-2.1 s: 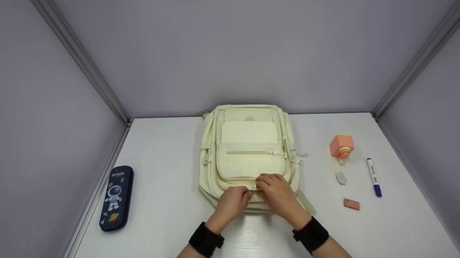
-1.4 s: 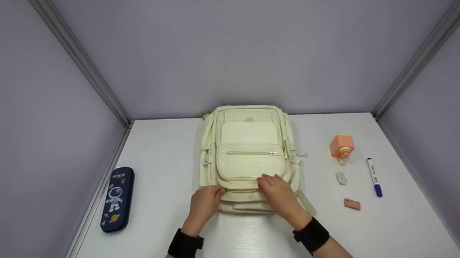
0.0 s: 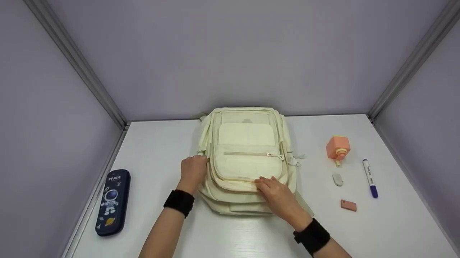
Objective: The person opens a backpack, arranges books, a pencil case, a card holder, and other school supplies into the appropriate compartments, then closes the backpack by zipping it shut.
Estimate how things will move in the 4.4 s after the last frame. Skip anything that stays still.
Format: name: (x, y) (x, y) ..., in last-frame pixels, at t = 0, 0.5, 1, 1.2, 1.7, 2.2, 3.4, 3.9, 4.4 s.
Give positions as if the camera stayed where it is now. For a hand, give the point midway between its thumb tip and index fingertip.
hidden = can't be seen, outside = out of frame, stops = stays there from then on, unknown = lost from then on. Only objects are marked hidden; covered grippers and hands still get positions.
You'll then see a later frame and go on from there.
navy astronaut pencil case: (113, 202) (113, 202) (113, 202) (113, 202) (113, 202) (113, 202) (125, 198) (129, 197) (129, 197)
left hand: (205, 162) (206, 151) (206, 152) (201, 154) (159, 168) (134, 184) (133, 193) stops
right hand: (257, 185) (257, 185) (259, 189) (259, 189) (267, 188) (269, 186) (273, 168) (276, 156) (276, 133)

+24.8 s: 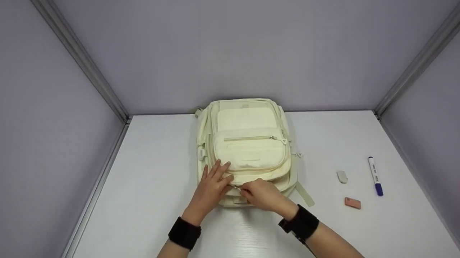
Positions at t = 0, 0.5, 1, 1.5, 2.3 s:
left hand: (233, 181) (233, 180) (233, 181) (233, 181) (259, 179)
right hand: (243, 193) (257, 190) (278, 184) (294, 175) (294, 169)

